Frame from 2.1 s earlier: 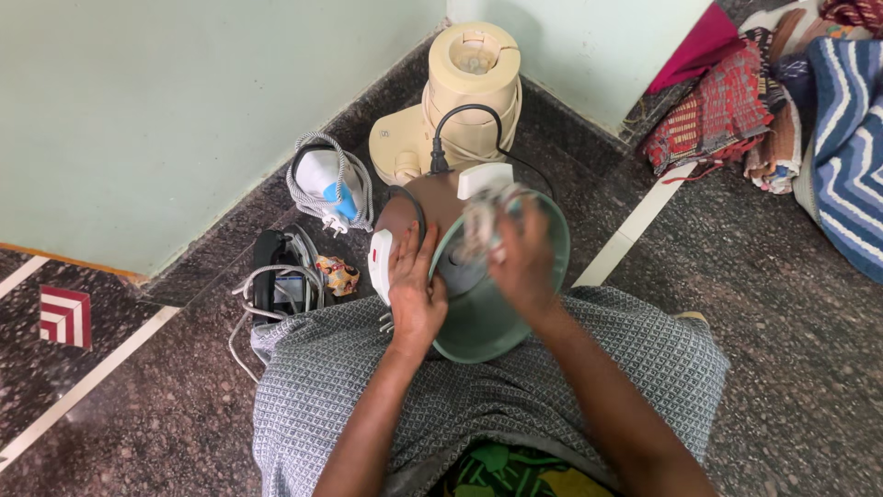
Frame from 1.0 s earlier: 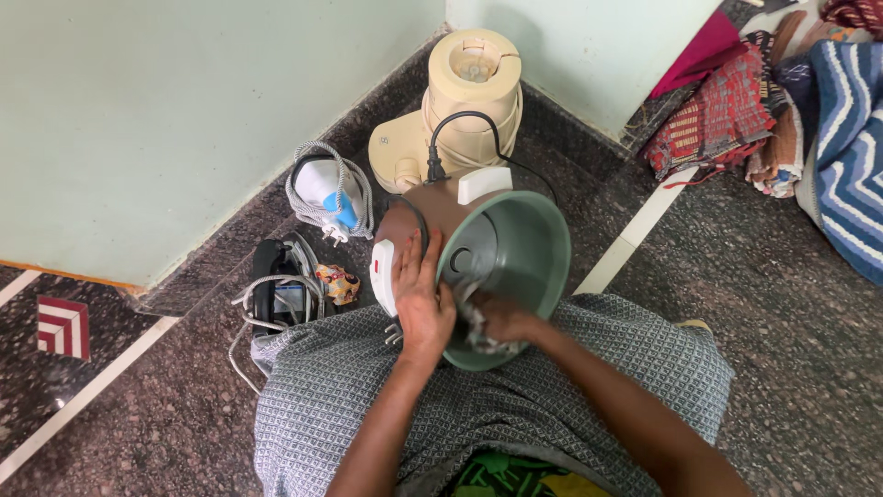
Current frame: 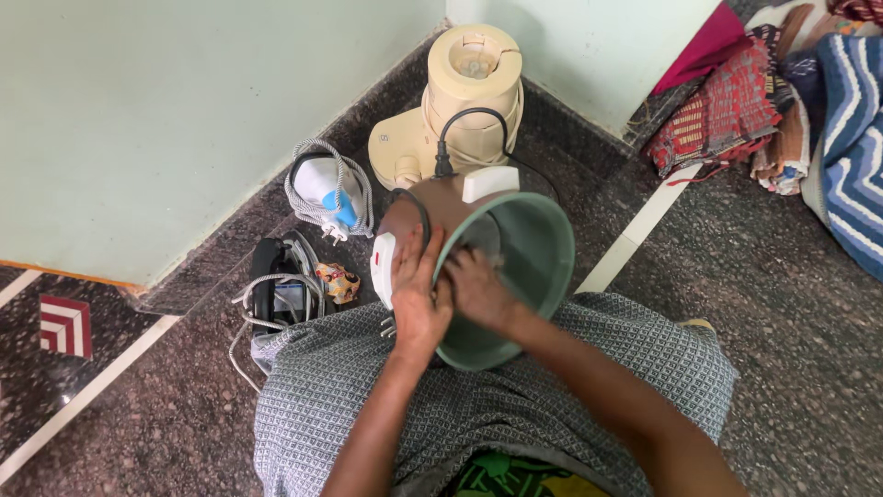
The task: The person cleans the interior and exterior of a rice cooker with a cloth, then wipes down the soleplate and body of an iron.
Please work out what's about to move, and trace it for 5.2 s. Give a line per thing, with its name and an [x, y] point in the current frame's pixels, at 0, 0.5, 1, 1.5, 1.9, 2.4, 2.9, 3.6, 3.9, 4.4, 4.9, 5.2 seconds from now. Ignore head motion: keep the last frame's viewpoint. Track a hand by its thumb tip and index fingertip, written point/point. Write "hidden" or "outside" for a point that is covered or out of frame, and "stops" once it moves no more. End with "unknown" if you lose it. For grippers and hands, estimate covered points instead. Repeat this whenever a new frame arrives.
checkered cleaning cloth: [476, 246] [475, 351] [420, 265] [558, 241] [488, 237] [488, 247] [476, 357] [498, 349] [466, 307] [484, 215] [533, 271] [521, 198]
left hand: [437, 277]/[436, 229] [446, 286]/[442, 237] [443, 280]/[439, 265] [434, 293]/[430, 243] [419, 287]/[414, 238] [424, 289]/[419, 240] [437, 297]/[434, 246] [437, 297]/[439, 246] [444, 275]/[433, 239] stops
right hand: [448, 288]/[437, 268] [477, 334]/[471, 324] [456, 304]/[453, 256] [546, 270]/[574, 235] [507, 260]/[503, 226] [449, 281]/[441, 247] [458, 329]/[462, 326] [473, 318]/[477, 311] [470, 271]/[459, 252] [474, 267]/[468, 221] [550, 268]/[562, 249] [520, 224]/[527, 189]

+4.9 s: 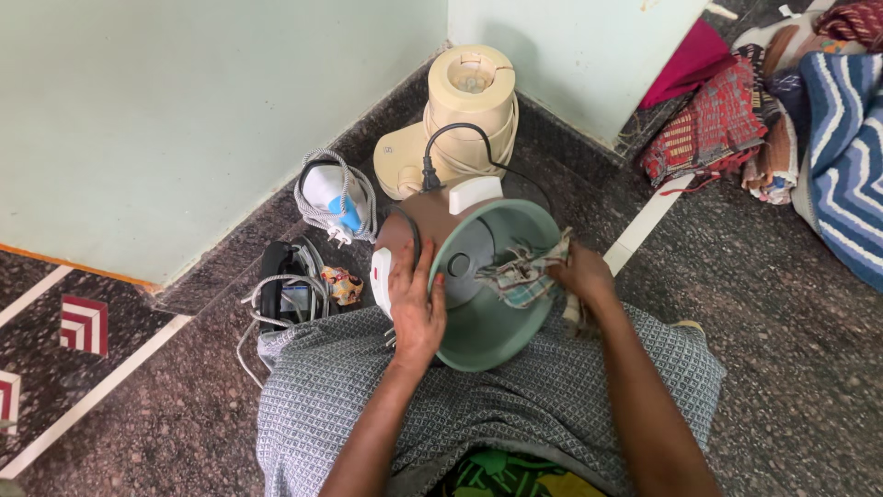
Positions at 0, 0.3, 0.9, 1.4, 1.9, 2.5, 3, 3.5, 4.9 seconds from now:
brown rice cooker with green interior: [472, 276] [475, 281] [479, 278] [475, 276] [481, 274] [484, 274] [486, 274] [485, 275] [486, 265]
checkered cleaning cloth: [530, 275] [515, 202] [536, 221] [501, 203] [523, 219] [546, 222] [454, 252] [534, 221] [543, 284]
left hand: [438, 276]/[427, 243] [435, 273]/[426, 241] [459, 304]/[446, 248] [449, 308]/[447, 248] [455, 310]/[458, 245] [449, 307]/[452, 246] [453, 301]/[439, 250] [446, 305]/[450, 245] [368, 289]/[368, 270]
right hand: [545, 272]/[558, 254] [514, 227]/[520, 194] [549, 231]/[558, 200] [510, 245]/[505, 210] [520, 213]/[506, 185] [558, 205]/[558, 191] [453, 268]/[454, 237] [538, 244]/[551, 214] [554, 270]/[558, 254]

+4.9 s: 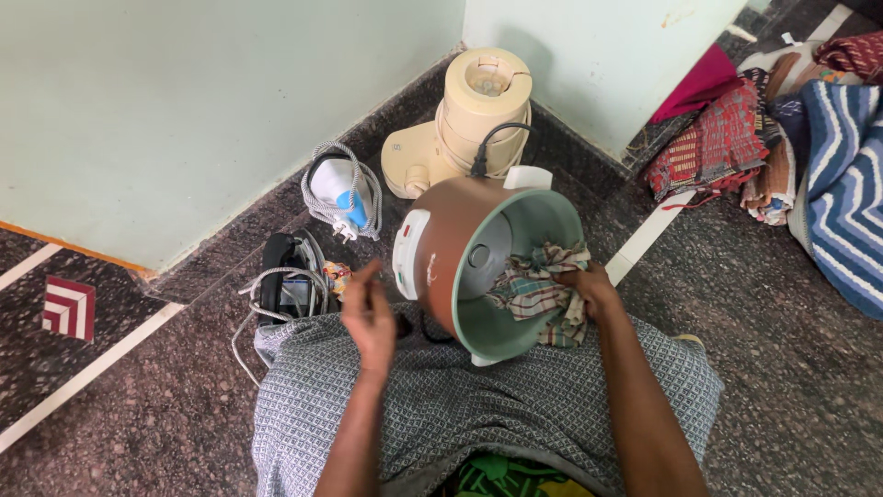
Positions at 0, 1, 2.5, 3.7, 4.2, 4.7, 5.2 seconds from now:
brown rice cooker with green interior: [488, 268] [480, 274] [512, 271] [498, 267] [506, 268] [501, 268] [509, 270]
checkered cleaning cloth: [544, 290] [573, 311] [501, 259] [508, 217] [538, 201] [551, 247] [458, 262]
left hand: [375, 285]/[376, 266] [414, 302]/[416, 244] [454, 320]/[436, 269] [453, 325]/[432, 258] [453, 324]/[433, 259] [445, 321]/[423, 256] [450, 320]/[429, 294]
right hand: [556, 277]/[560, 262] [594, 294]/[590, 283] [456, 278]/[454, 256] [453, 213]/[457, 190] [523, 177]/[519, 173] [542, 246]/[539, 218] [420, 269]/[411, 258]

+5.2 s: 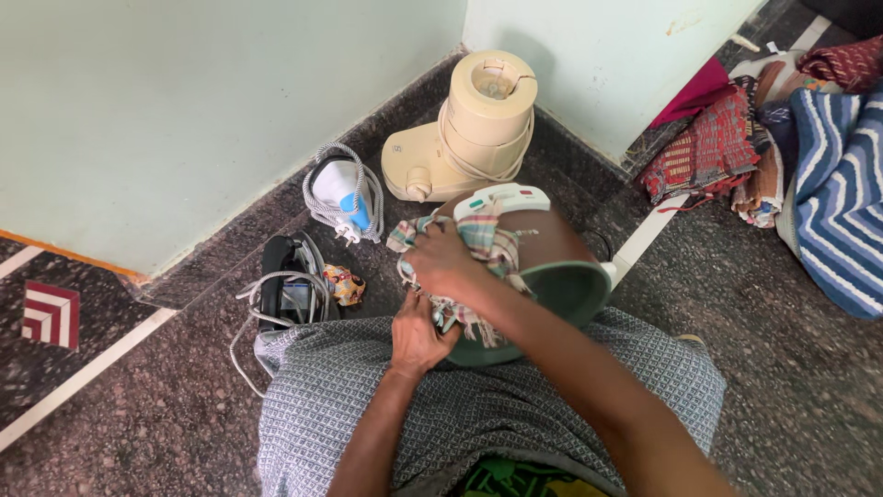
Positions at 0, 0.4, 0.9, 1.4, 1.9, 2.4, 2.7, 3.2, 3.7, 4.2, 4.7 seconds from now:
brown rice cooker with green interior: [513, 273] [510, 270] [503, 269] [498, 262] [499, 268] [490, 264] stops
checkered cleaning cloth: [462, 265] [511, 240] [566, 239] [564, 230] [555, 232] [546, 228] [513, 197] [473, 251] [522, 268] [458, 313] [416, 243]
left hand: [454, 323]/[432, 297] [449, 317]/[420, 262] [440, 309]/[414, 252] [436, 267]/[400, 224] [426, 274]/[403, 242] [415, 262]/[397, 239] [410, 259]/[394, 238] [411, 258]/[393, 238] [410, 257]/[392, 239] [409, 252]/[394, 239] [391, 253]/[392, 241]
right hand: [424, 271]/[414, 260] [479, 248]/[474, 219] [583, 221]/[587, 202] [561, 227]/[577, 194] [550, 219]/[558, 199] [537, 215]/[550, 201] [522, 193]/[538, 167] [444, 291]/[429, 255] [495, 249]/[499, 244] [436, 293]/[435, 296] [428, 246]/[408, 212]

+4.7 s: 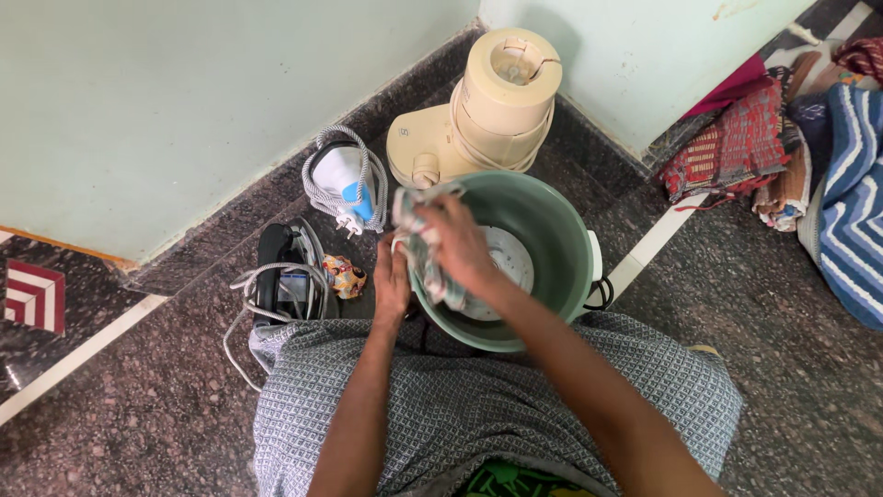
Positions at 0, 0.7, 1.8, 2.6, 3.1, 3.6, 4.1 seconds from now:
checkered cleaning cloth: [426, 242] [547, 308] [460, 252] [527, 267] [478, 255] [532, 304] [429, 272]
right hand: [438, 244]/[419, 209] [566, 306]/[548, 283] [466, 292]/[444, 242] [505, 246]/[519, 239] [445, 275]/[439, 251] [511, 303]/[510, 282] [426, 279]/[425, 247]

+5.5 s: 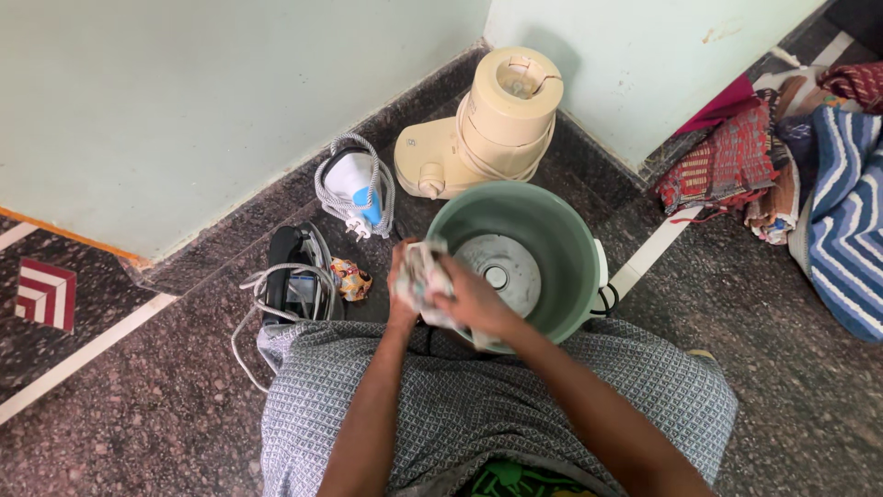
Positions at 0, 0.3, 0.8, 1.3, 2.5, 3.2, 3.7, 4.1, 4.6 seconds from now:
checkered cleaning cloth: [430, 286] [523, 341] [590, 243] [536, 178] [500, 296] [480, 254] [467, 298] [438, 248] [559, 217]
right hand: [430, 301]/[436, 258] [512, 376]/[486, 335] [586, 259]/[571, 230] [546, 213]/[560, 172] [495, 319]/[497, 306] [466, 278]/[472, 235] [460, 304]/[452, 271] [437, 274]/[429, 232] [567, 238]/[572, 207]

